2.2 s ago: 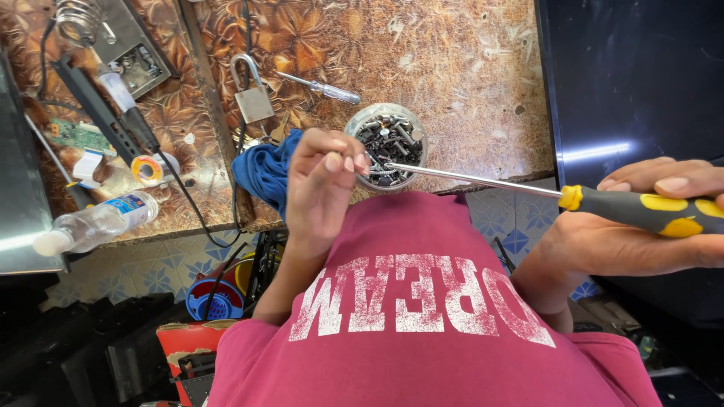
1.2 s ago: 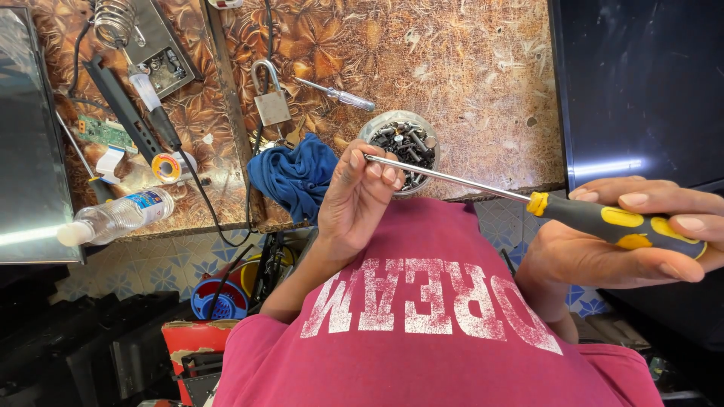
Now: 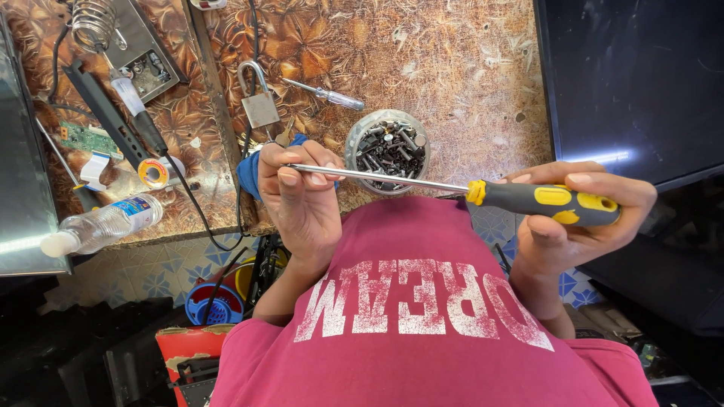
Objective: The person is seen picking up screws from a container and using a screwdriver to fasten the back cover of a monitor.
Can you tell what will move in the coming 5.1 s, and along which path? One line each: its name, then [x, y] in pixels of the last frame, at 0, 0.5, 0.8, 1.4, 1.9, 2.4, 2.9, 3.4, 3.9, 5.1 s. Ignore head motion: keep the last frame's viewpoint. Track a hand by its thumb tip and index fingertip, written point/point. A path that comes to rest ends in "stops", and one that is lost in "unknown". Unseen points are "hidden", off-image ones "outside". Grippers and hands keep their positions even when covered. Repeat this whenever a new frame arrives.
yellow and grey screwdriver: [473, 192] [464, 185] [490, 172] [529, 159] [541, 155] [546, 154] [544, 150] [538, 148] [558, 162] outside
small dark screw: [285, 165] [273, 150] [287, 123] [324, 84] [339, 72] [347, 69] [345, 64] [337, 66] [361, 60] outside
left hand: [289, 173]/[297, 164] [319, 169]/[321, 167] [357, 173]/[359, 168] [383, 158]/[411, 159] [393, 159]/[403, 161] [381, 157]/[383, 173] [377, 159]/[403, 158] [380, 162]/[393, 170] [384, 159]/[400, 172] outside
right hand: [540, 236]/[583, 183] [539, 233]/[574, 178] [566, 215]/[597, 169] [610, 209]/[634, 166] [622, 206]/[643, 164] [626, 204]/[648, 165] [623, 199]/[644, 161] [619, 196]/[643, 158] [641, 213]/[661, 177] outside

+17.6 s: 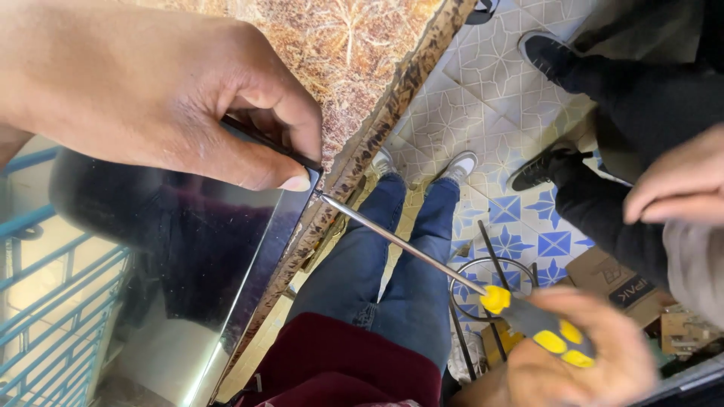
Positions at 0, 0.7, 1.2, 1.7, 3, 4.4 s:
yellow and grey screwdriver: [489, 295] [491, 287] [501, 288] [541, 303] outside [494, 386]
left hand: [303, 176]/[267, 193] [309, 174]/[271, 197] [314, 188]/[344, 195] [296, 204]/[322, 192] [430, 287]/[423, 254] [300, 138]/[328, 111]
right hand: [654, 223]/[631, 220] [614, 182]/[601, 185] [551, 241]/[536, 228] outside/[634, 350] outside outside

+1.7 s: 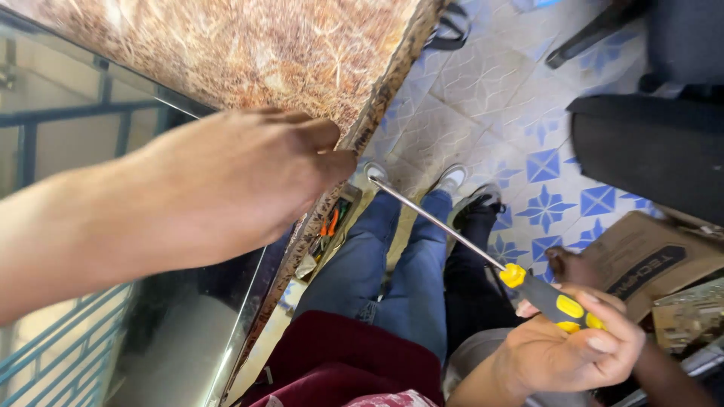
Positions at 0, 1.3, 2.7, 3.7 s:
yellow and grey screwdriver: [508, 272] outside [459, 316] [456, 317]
left hand: [303, 196]/[322, 187] [407, 248]/[400, 224] [305, 144]/[324, 126] [311, 134]/[326, 125]
right hand: [604, 340]/[585, 304] outside [542, 389]/[523, 333] [540, 385]/[518, 333]

